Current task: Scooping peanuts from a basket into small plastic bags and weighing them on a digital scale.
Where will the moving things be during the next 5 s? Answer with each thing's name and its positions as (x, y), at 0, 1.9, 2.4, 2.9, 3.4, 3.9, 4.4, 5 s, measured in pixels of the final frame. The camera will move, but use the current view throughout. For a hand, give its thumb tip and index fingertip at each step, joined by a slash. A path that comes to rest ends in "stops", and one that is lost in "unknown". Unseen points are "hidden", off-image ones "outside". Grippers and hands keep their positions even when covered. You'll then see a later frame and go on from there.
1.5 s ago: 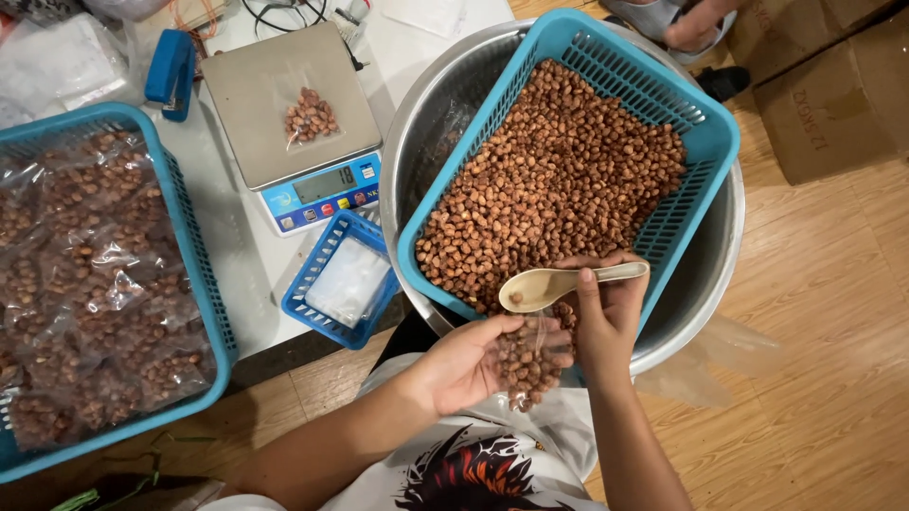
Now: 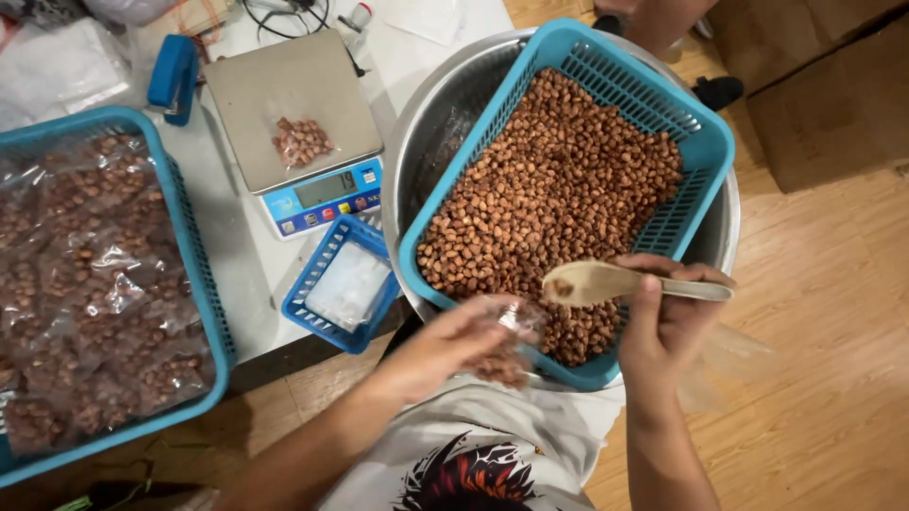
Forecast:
cream plastic spoon: (622, 282) hidden (601, 126) (596, 226) (589, 239) (599, 253) (649, 216) (609, 180)
small clear peanut bag: hidden hidden hidden hidden hidden (356, 286) (525, 256) (525, 267)
left hand: (509, 335)/(528, 304) outside (311, 260)/(292, 245) (357, 266)/(366, 256) (368, 311)/(376, 283) (348, 276)/(353, 269) (520, 271)/(521, 240) (516, 244)/(515, 231)

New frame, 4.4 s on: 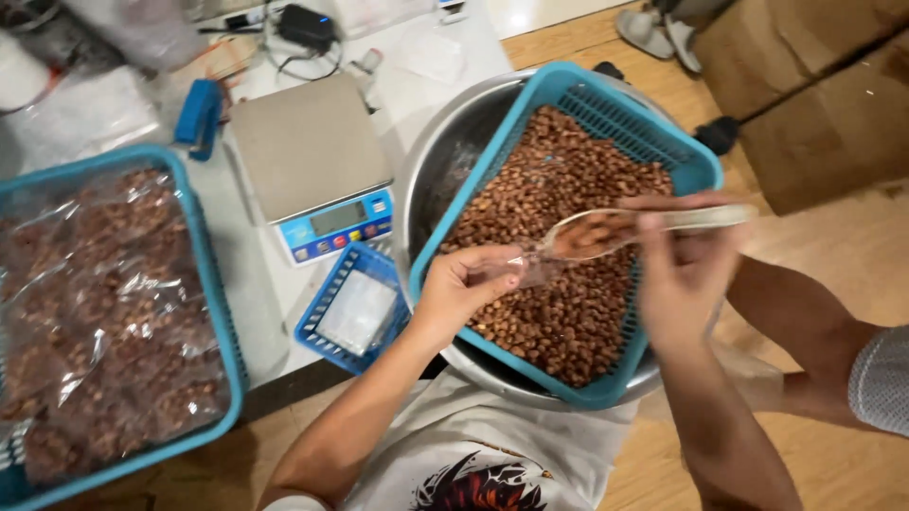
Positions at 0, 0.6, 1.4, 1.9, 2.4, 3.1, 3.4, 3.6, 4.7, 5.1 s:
cream plastic spoon: (635, 226) (599, 196) (564, 222) (570, 240) (586, 243) (596, 251) (614, 264) (612, 274) (552, 316) (559, 320)
small clear peanut bag: (523, 268) (523, 277) (294, 174) (294, 174) (294, 174) (294, 174) (265, 139) (268, 140) (522, 398) (519, 402)
small clear peanut bag: hidden hidden hidden (374, 271) (529, 277) (342, 205) (317, 163) stops
left hand: (518, 281)/(519, 252) (514, 255)/(513, 244) (379, 289)/(375, 280) (368, 263)/(367, 258) (524, 286)/(521, 252) (324, 180)/(330, 175) (267, 136)/(247, 127) (270, 143)/(218, 115) (519, 346)/(554, 347) (529, 393)/(553, 360)
right hand: (641, 214)/(666, 210) (613, 179)/(630, 171) (560, 222)/(571, 218) (576, 231)/(593, 223) (583, 228)/(625, 211) (614, 241)/(640, 239) (624, 256)/(651, 256) (626, 263)/(653, 263) (565, 307)/(594, 305) (573, 311)/(600, 308)

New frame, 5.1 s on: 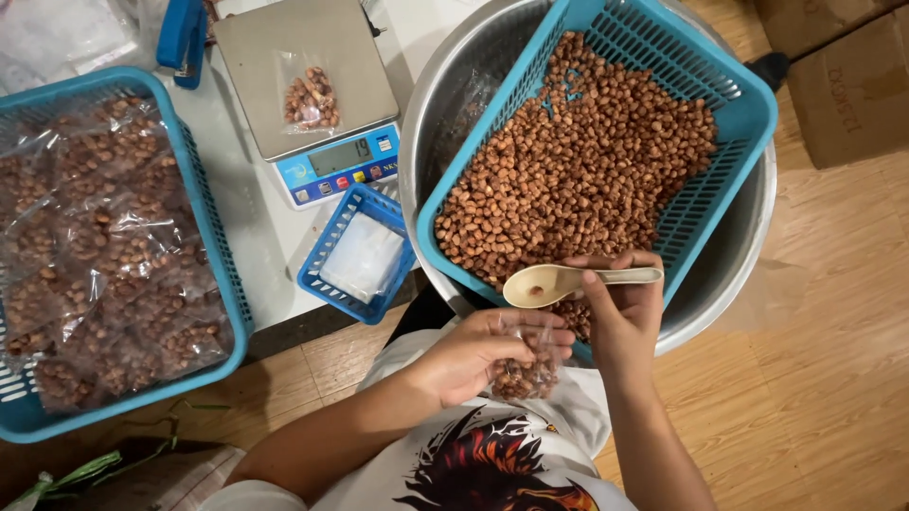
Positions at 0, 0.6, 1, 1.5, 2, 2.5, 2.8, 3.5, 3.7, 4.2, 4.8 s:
cream plastic spoon: (572, 281) (608, 280) (633, 279) (643, 258) (618, 219) (594, 208) (641, 196) (656, 181) (744, 124) (653, 244) (608, 213)
small clear peanut bag: (524, 363) (341, 135) (168, 103) hidden hidden hidden hidden hidden hidden hidden hidden
small clear peanut bag: (310, 95) (343, 122) (187, 103) hidden hidden hidden hidden hidden hidden hidden hidden
small clear peanut bag: hidden hidden hidden hidden hidden (447, 187) (577, 219) (540, 242) (342, 111) (304, 92) (304, 92)
left hand: (536, 356)/(563, 322) (318, 97)/(335, 113) (157, 77)/(109, 54) (42, 146)/outside (397, 267)/(407, 252) (445, 192)/(436, 180) (565, 223)/(560, 188) (534, 199)/(541, 172) (325, 74)/(324, 64) (381, 237)/(375, 221) (373, 244)/(372, 236)
right hand: (589, 271)/(619, 270) (621, 273)/(658, 272) (648, 270)/(671, 275) (668, 249)/(702, 239) (623, 216)/(645, 206) (606, 194)/(627, 186) (655, 184)/(690, 180) (665, 166)/(689, 160) (754, 139)/(762, 131) (654, 240)/(665, 239) (613, 205)/(633, 201)

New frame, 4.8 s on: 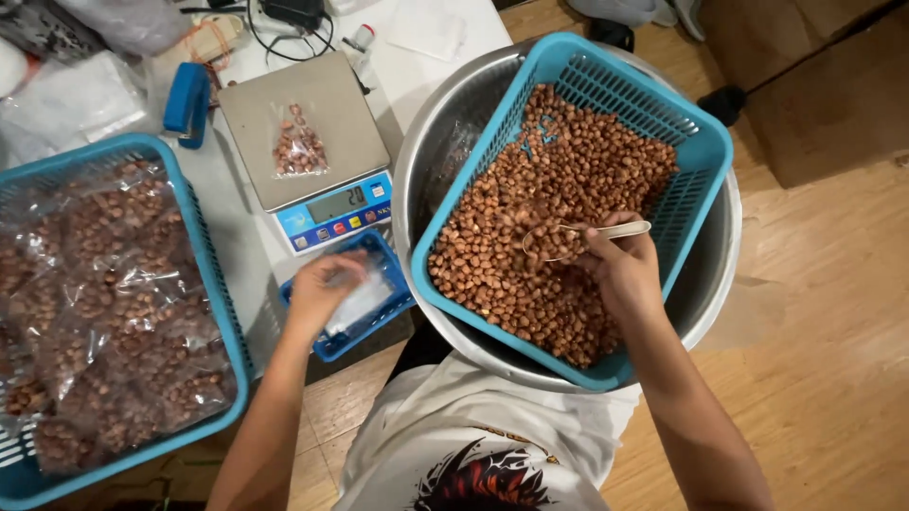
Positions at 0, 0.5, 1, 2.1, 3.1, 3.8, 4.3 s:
cream plastic spoon: (587, 237) (598, 228) (629, 212) (621, 259) (560, 274) (619, 280) (609, 222)
small clear peanut bag: (297, 143) (297, 143) (297, 143) (228, 109) (508, 341) (153, 148) hidden
small clear peanut bag: hidden (444, 239) (566, 259) (282, 148) (282, 148) (168, 152) hidden
left hand: (367, 279)/(365, 271) (446, 235)/(440, 219) (587, 238)/(586, 197) (240, 92)/(218, 80) (501, 293)/(532, 301) (132, 116)/(131, 105) (167, 148)/(98, 140)
right hand: (591, 230)/(609, 225) (609, 212)/(630, 209) (635, 195)/(658, 196) (638, 253)/(660, 251) (577, 263)/(599, 260) (633, 266)/(658, 278) (627, 205)/(630, 229)

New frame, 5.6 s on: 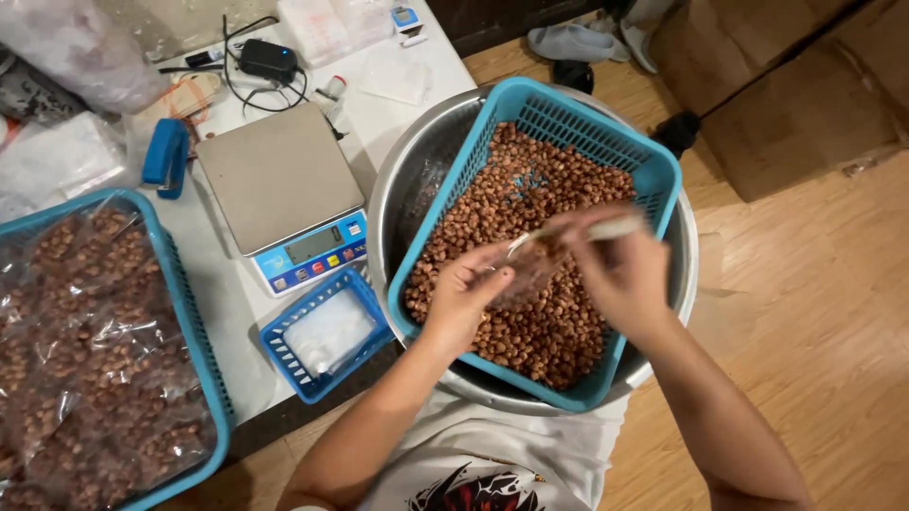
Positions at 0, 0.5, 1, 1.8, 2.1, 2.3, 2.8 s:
cream plastic spoon: (568, 234) (621, 177) (603, 280) (588, 240) (583, 243) (593, 226) (589, 249)
small clear peanut bag: (523, 273) (473, 227) (266, 198) stops
small clear peanut bag: hidden hidden hidden (469, 263) (532, 281) (537, 285) (278, 200)
left hand: (512, 271)/(508, 241) (457, 214)/(457, 211) (266, 210)/(247, 189) (468, 263)/(466, 258) (534, 278)/(528, 244) (537, 268)/(535, 243) (249, 180)/(255, 176)
right hand: (576, 225)/(587, 223) (625, 189)/(623, 169) (601, 280)/(604, 276) (604, 233)/(623, 221) (582, 235)/(601, 231) (605, 211)/(625, 205) (609, 239)/(631, 235)

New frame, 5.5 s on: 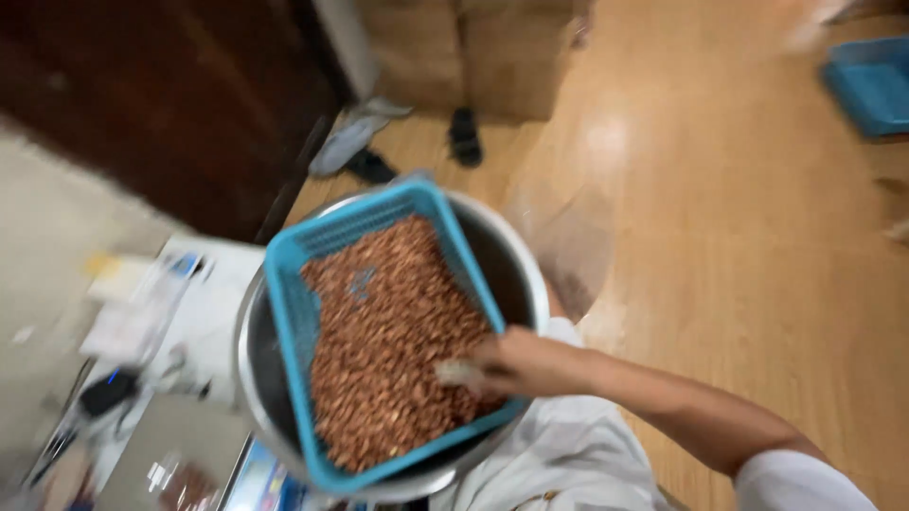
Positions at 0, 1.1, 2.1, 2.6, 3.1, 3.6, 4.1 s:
cream plastic spoon: (466, 372) (379, 318) (411, 328) (383, 354) (382, 382) (400, 371) (428, 336)
small clear peanut bag: (185, 485) (185, 485) (185, 485) (203, 479) (421, 448) (400, 468) (154, 509)
small clear peanut bag: hidden (334, 444) (169, 500) outside outside outside outside
left hand: (351, 493)/(348, 482) (319, 450)/(316, 425) (143, 500)/(157, 493) (158, 492)/(150, 493) (393, 434)/(392, 418) (358, 442)/(383, 431) outside
right hand: (481, 393)/(482, 383) (368, 311)/(376, 297) (412, 312)/(417, 307) (383, 342)/(392, 330) (380, 367)/(388, 354) (396, 353)/(401, 341) (427, 322)/(432, 314)

